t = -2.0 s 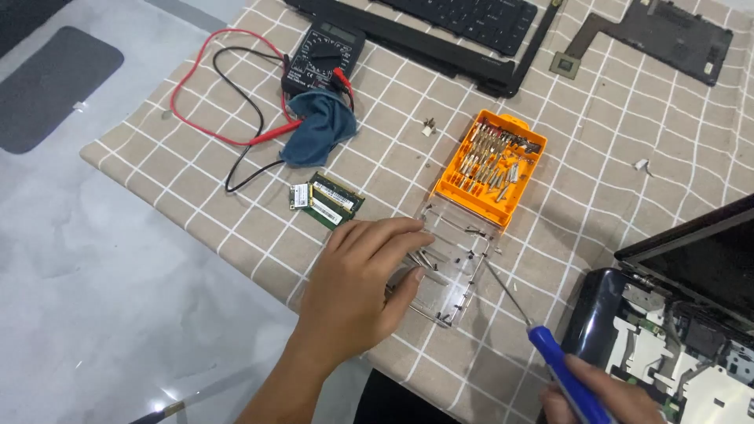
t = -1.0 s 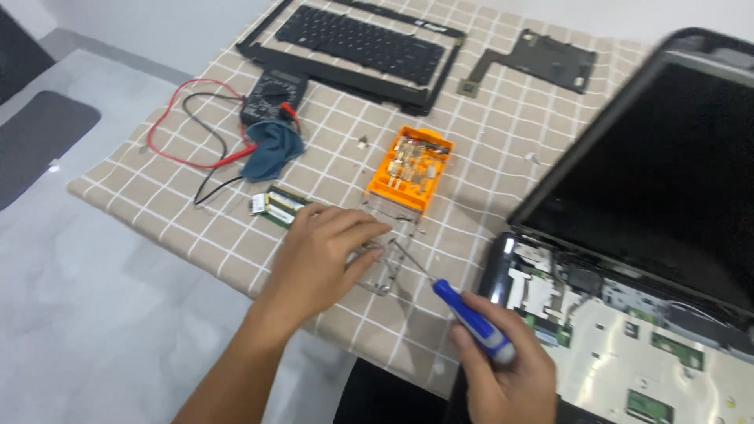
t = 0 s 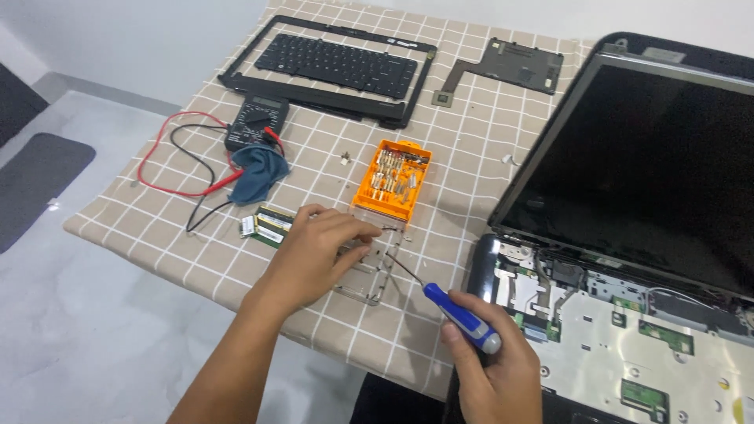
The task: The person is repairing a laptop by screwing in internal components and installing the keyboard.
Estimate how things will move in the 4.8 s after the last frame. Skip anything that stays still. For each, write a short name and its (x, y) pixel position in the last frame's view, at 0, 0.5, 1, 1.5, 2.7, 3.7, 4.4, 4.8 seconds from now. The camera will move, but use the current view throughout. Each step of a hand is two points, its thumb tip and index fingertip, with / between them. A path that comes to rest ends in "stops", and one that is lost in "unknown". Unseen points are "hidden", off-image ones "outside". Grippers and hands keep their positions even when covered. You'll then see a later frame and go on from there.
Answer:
blue-handled screwdriver: (442, 300) (445, 298) (446, 298) (555, 302) outside outside (645, 273) (638, 271)
tiny screw: hidden hidden (386, 249) (414, 248) (628, 247) (598, 256) hidden hidden
left hand: (366, 252)/(379, 235) (381, 263)/(383, 241) (385, 260)/(387, 246) (411, 254)/(404, 249) (616, 250)/(613, 235) (618, 257)/(613, 224) (531, 243)/(512, 198) (528, 251)/(500, 212)
right hand: (447, 323)/(451, 296) (448, 323)/(455, 298) (452, 323)/(457, 295) (572, 339)/(587, 301) outside outside (660, 285)/(733, 263) (656, 283)/(725, 259)

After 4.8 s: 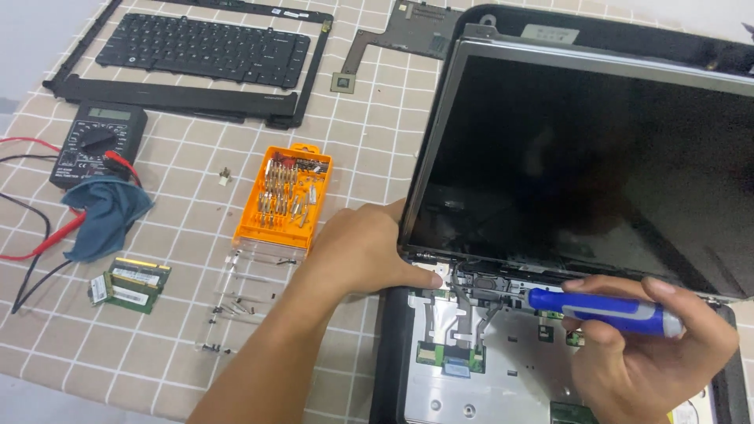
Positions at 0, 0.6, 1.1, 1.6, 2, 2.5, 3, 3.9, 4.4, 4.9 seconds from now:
blue-handled screwdriver: (563, 303) (537, 306) (499, 272) (512, 271) (508, 268) (510, 264) (510, 264) (513, 274) (509, 264) (517, 266)
left hand: (444, 282)/(415, 227) (439, 286)/(406, 248) (441, 289)/(421, 228) (441, 287)/(422, 236) (440, 286)/(418, 244) stops
right hand: (583, 319)/(657, 285) (564, 326)/(620, 289) (520, 282)/(546, 249) (513, 275)/(574, 249) (525, 288)/(573, 241) (532, 261)/(590, 239) (542, 270)/(577, 242) (505, 286)/(574, 256) (542, 265)/(574, 243) (530, 272)/(585, 240)

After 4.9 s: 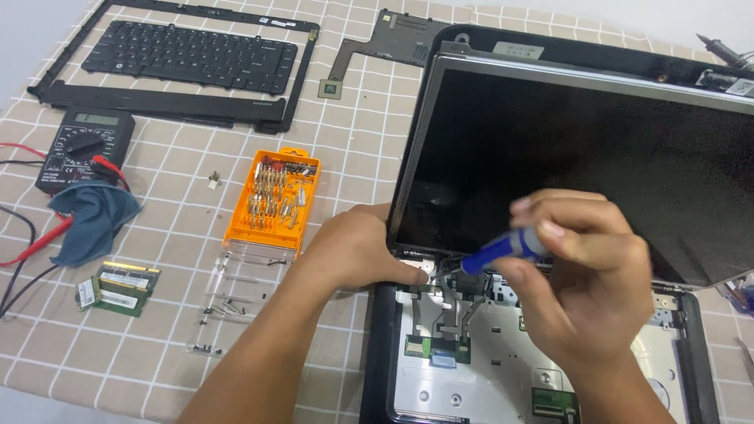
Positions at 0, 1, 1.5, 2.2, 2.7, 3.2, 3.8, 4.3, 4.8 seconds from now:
blue-handled screwdriver: (485, 256) (489, 256) (478, 264) (491, 265) outside outside (746, 369) (744, 370) (729, 360)
left hand: (426, 280)/(402, 243) (424, 282)/(405, 241) (422, 264)/(408, 240) (429, 291)/(406, 249) (447, 290)/(403, 237) (440, 284)/(411, 242) (431, 303)/(394, 240) outside/(540, 363) outside/(558, 365)
right hand: (498, 261)/(543, 229) (499, 255)/(543, 235) (500, 253)/(532, 241) (481, 266)/(535, 234) outside unknown

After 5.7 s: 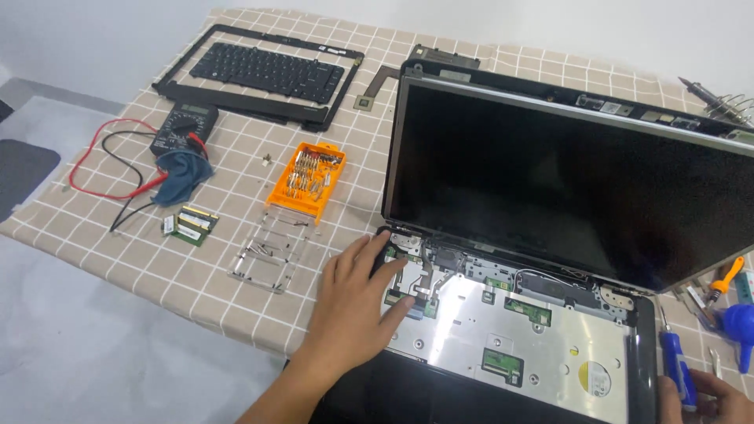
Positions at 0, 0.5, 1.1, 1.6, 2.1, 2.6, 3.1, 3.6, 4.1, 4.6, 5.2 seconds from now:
left hand: (412, 298)/(405, 261) (404, 293)/(406, 257) (384, 239)/(382, 226) (417, 298)/(426, 268) (444, 358)/(463, 297) (490, 338)/(482, 283) (486, 333)/(487, 277) (487, 330)/(489, 281) (476, 321)/(476, 281) stops

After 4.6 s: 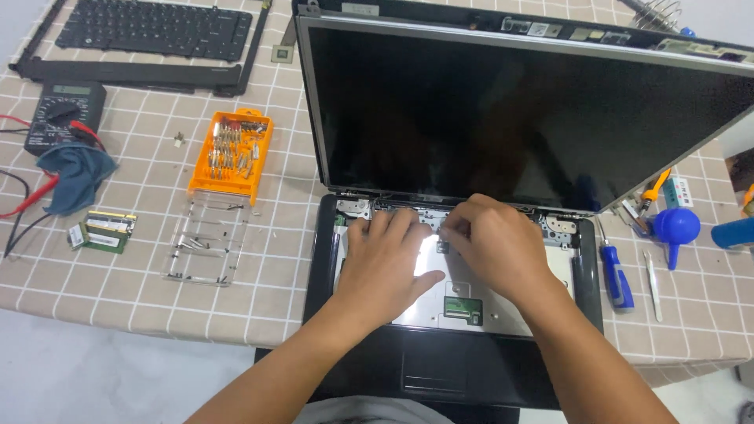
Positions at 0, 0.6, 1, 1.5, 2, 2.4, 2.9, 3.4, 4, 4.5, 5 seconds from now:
left hand: (432, 273)/(426, 233) (432, 272)/(426, 234) (432, 271)/(432, 233) (434, 267)/(438, 234) (436, 268)/(441, 234) (440, 266)/(445, 236) (438, 266)/(442, 234) (437, 265)/(433, 231) (437, 269)/(438, 231) (439, 272)/(438, 230) (386, 279)/(382, 236)
right hand: (457, 236)/(450, 228) (449, 229)/(447, 226) (450, 233)/(449, 231) (465, 249)/(456, 237) (472, 251)/(466, 241) (475, 251)/(472, 241) (463, 251)/(459, 241) (459, 254)/(452, 236) (455, 260)/(448, 235) (521, 287)/(529, 250) (619, 300)/(624, 277)

